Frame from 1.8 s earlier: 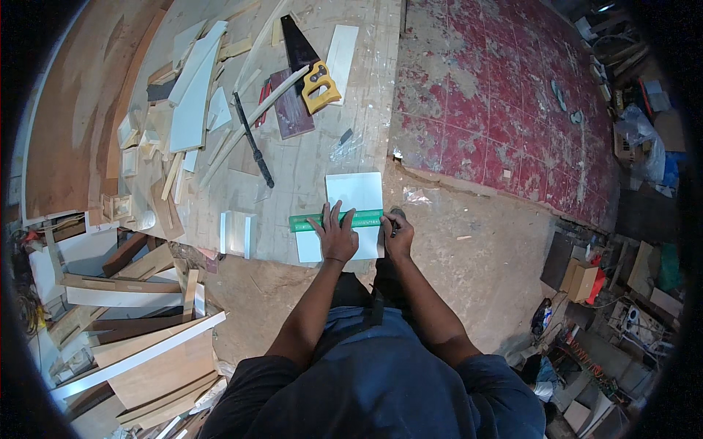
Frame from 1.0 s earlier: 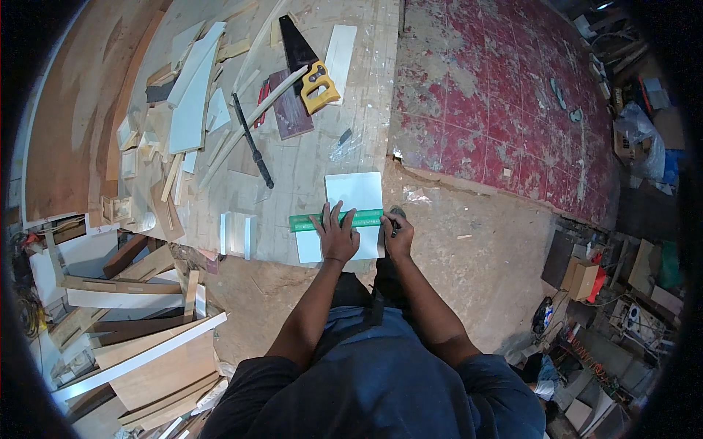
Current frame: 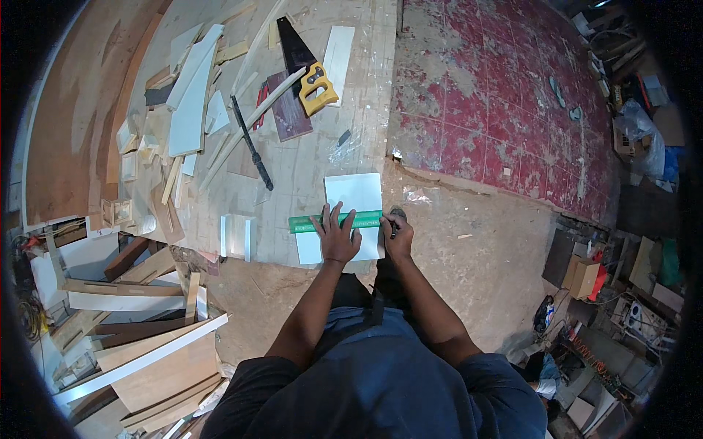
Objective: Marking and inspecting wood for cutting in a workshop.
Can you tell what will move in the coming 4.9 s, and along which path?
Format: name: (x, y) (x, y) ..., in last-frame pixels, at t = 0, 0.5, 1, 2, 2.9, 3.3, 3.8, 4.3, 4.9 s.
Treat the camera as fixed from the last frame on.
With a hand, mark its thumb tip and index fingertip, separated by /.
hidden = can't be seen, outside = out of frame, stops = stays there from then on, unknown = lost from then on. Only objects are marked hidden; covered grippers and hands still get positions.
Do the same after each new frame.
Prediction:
dark pencil: (392, 227) (393, 227) (393, 227) (393, 226) (385, 201) (381, 200) (380, 200) (397, 201) (380, 201)
right hand: (383, 219)/(384, 215) (384, 219)/(384, 215) (383, 219)/(383, 215) (383, 218)/(383, 214) (377, 206)/(377, 202) (371, 207)/(371, 205) (374, 206)/(375, 205) (389, 206)/(391, 201) (373, 210)/(372, 207)

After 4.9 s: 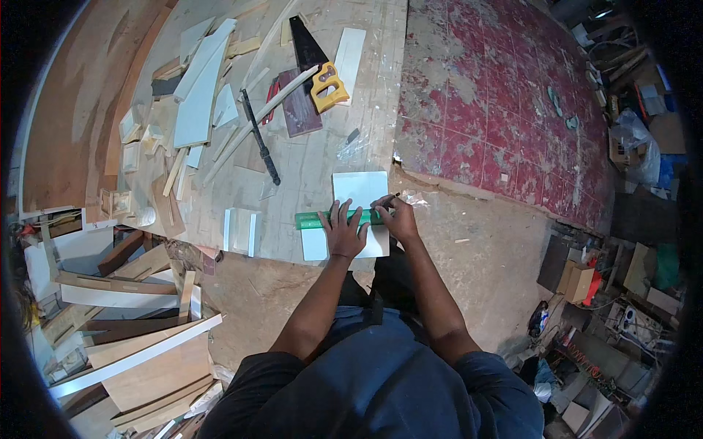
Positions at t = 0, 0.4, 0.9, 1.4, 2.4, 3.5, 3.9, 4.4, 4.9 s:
green plastic ruler: (342, 218) (342, 219) hidden hidden hidden (347, 221) (405, 168) (291, 106) (291, 106)
dark pencil: (387, 200) (385, 201) (417, 198) (389, 204) (389, 205) (402, 221) (451, 194) (385, 125) hidden
right hand: (379, 208)/(378, 205) (377, 207)/(377, 203) (406, 204)/(408, 198) (379, 209)/(378, 204) (379, 210)/(377, 206) (385, 218)/(393, 215) (436, 185)/(437, 180) (373, 127)/(371, 126) (325, 166)/(314, 142)

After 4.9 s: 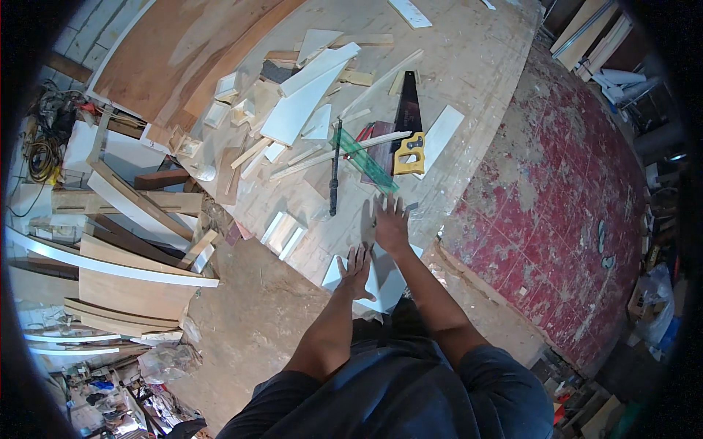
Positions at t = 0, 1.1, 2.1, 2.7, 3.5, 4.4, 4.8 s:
green plastic ruler: (364, 160) (364, 160) (371, 186) (389, 277) (398, 282) stops
long thin knife with black handle: (335, 170) (356, 224) (458, 358) (447, 314) (420, 280) stops
left hand: (375, 301)/(369, 250) (367, 282)/(368, 265) (360, 163)/(350, 170) (393, 246)/(392, 235) (400, 261)/(405, 232) (405, 248)/(407, 238) (405, 248)/(403, 235)
right hand: (381, 219)/(383, 196) (352, 244)/(358, 242) (432, 359)/(434, 358) (422, 323)/(424, 323) (382, 292)/(411, 297) (376, 295)/(407, 299) (376, 295)/(404, 299)

